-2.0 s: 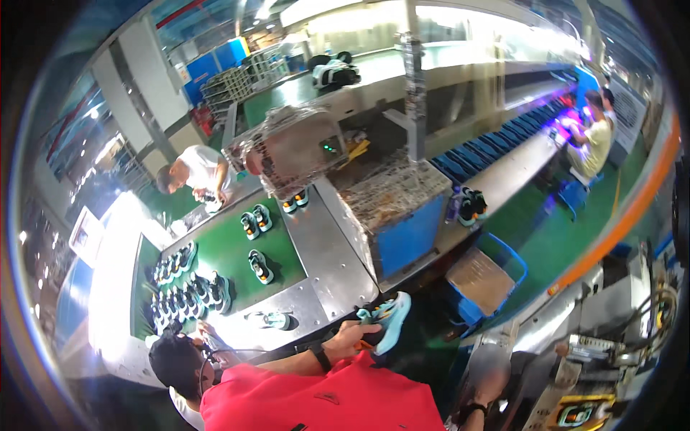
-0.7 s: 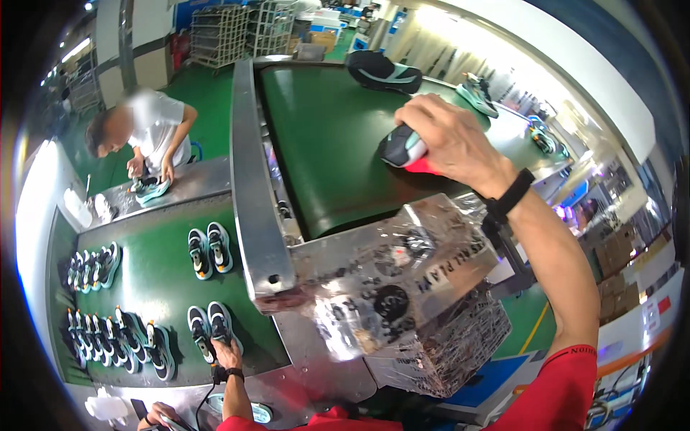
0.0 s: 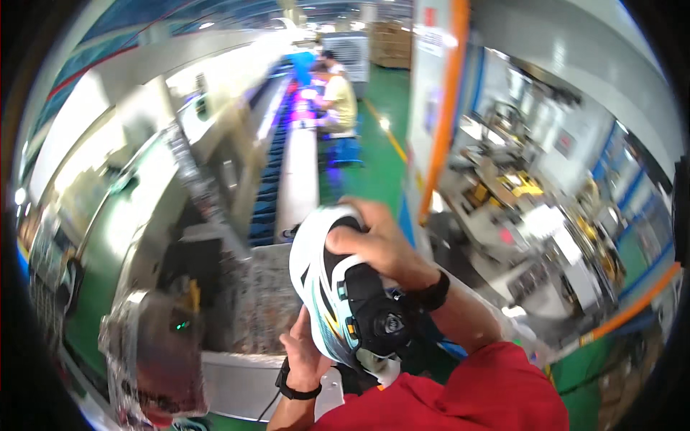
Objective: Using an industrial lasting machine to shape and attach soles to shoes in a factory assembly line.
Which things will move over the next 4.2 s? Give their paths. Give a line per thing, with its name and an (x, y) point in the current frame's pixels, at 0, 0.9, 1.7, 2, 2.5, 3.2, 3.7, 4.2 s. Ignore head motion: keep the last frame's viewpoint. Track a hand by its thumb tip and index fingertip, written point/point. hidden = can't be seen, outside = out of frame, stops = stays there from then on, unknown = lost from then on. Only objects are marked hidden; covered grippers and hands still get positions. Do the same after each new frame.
black and mint sneaker: (345, 289) (577, 309) (572, 246) (535, 244) (557, 232) (557, 232) (557, 232) hidden
black and mint sneaker: hidden (556, 258) (552, 244) (487, 243) (466, 262) (501, 269) (495, 293) (406, 398)
left hand: (296, 333)/(324, 298) (548, 268)/(535, 262) (526, 257)/(525, 262) (446, 265)/(446, 265) (417, 293)/(422, 281) (443, 303)/(446, 295) (435, 330)/(433, 320) (366, 394)/(364, 393)
right hand: (325, 236)/(317, 221) (571, 330)/(577, 322) (575, 247)/(581, 248) (533, 241)/(541, 240) (480, 298)/(482, 293) (588, 172)/(593, 170) (574, 159)/(577, 158) (567, 215)/(553, 204)

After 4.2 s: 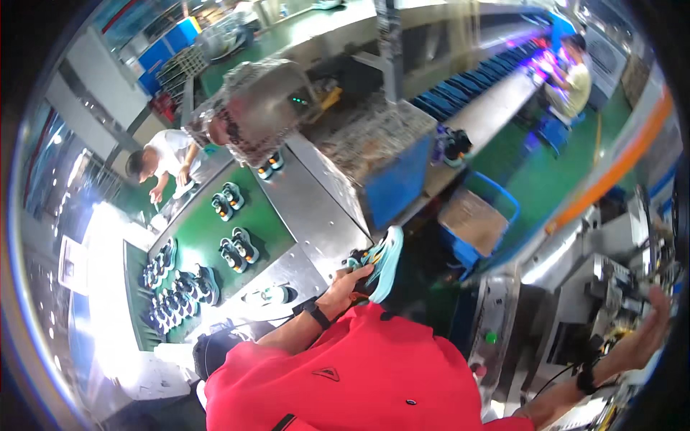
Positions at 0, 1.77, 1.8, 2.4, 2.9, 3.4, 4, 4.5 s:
black and mint sneaker: (376, 264) (247, 191) stops
black and mint sneaker: hidden (238, 46) (235, 44) (408, 129) (566, 388) outside (590, 358) (604, 353)
black and mint sneaker: hidden hidden hidden (594, 356) (594, 356) (591, 351) (564, 312) (526, 266)
left hand: (369, 268)/(371, 269) (311, 220)/(317, 219) (312, 218)/(318, 216) (368, 126)/(442, 165) (566, 373)/(574, 356) (581, 360)/(590, 339) (552, 303)/(549, 297) (505, 258)/(504, 258)
right hand: (642, 304)/(643, 280) (250, 38)/(251, 27) (249, 35)/(250, 24) (463, 87)/(460, 81) (548, 396)/(559, 397) outside (597, 359)/(597, 368) (555, 336)/(561, 333)

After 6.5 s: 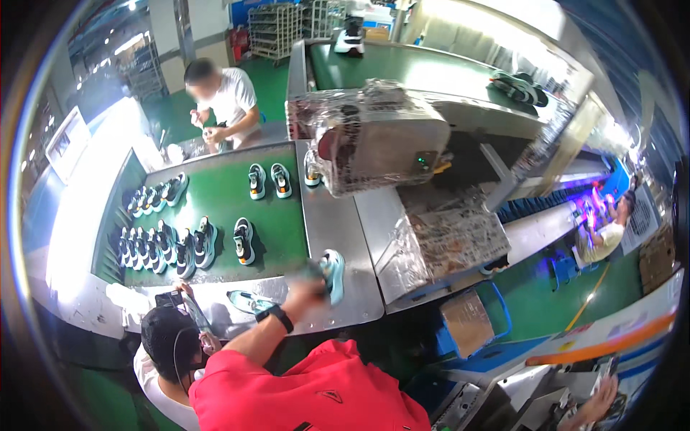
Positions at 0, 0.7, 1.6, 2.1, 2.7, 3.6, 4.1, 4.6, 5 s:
black and mint sneaker: (326, 276) (290, 168) hidden hidden hidden hidden hidden hidden hidden
black and mint sneaker: (349, 38) (351, 39) (418, 68) (545, 396) outside outside outside stops
black and mint sneaker: hidden hidden hidden hidden outside outside (518, 418) (512, 426) (504, 429)
left hand: (322, 283)/(321, 282) (299, 179)/(289, 180) (386, 229)/(403, 243) (534, 379)/(537, 384) outside (514, 419)/(511, 410) (493, 389)/(488, 388) (484, 398)/(481, 397) (477, 401)/(472, 399)
right hand: (612, 377)/(615, 370) (370, 32)/(388, 27) (460, 108)/(439, 67) (532, 429)/(553, 416) unknown

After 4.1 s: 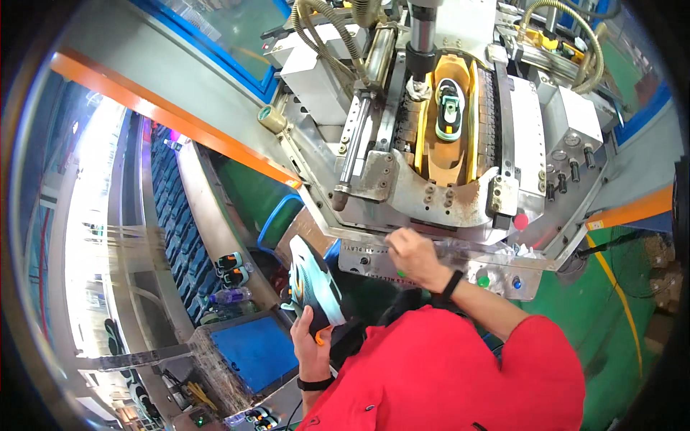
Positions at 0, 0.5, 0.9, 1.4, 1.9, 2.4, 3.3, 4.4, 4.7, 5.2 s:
black and mint sneaker: (313, 287) (322, 299) (330, 307) (321, 355) (329, 418) outside stops
black and mint sneaker: hidden hidden hidden hidden hidden hidden (141, 402) (545, 225) (579, 222) (485, 109)
black and mint sneaker: hidden hidden hidden hidden hidden hidden hidden (460, 117) (448, 100) (419, 175)
left hand: (305, 307)/(311, 303) (317, 319)/(322, 311) (325, 322)/(331, 315) (336, 358)/(336, 346) (337, 407)/(341, 405) (338, 426)/outside (275, 422)/(275, 409) (457, 155)/(440, 147) (463, 116)/(435, 104) (400, 187)/(405, 185)
right hand: (392, 249)/(391, 241) (397, 237)/(398, 231) outside outside unknown

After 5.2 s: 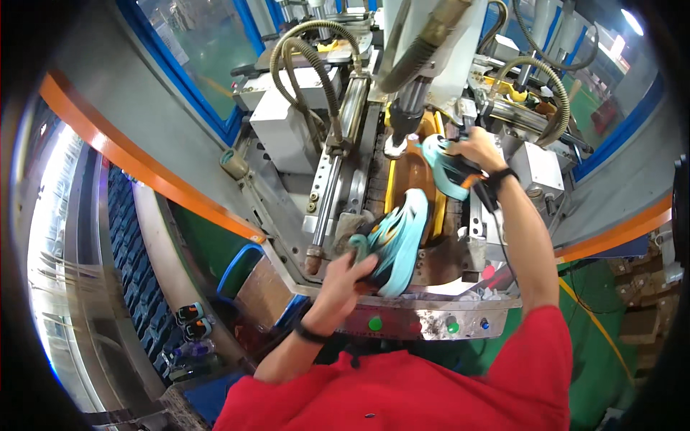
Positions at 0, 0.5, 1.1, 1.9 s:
black and mint sneaker: (453, 167) (412, 160) (421, 179) hidden
black and mint sneaker: (395, 244) (274, 342) (325, 366) outside
left hand: (374, 255)/(377, 250) (271, 371)/(271, 360) (317, 388)/(314, 375) outside
right hand: (456, 151)/(470, 139) (403, 174)/(413, 155) (356, 309)/(355, 304) (253, 327)/(248, 323)

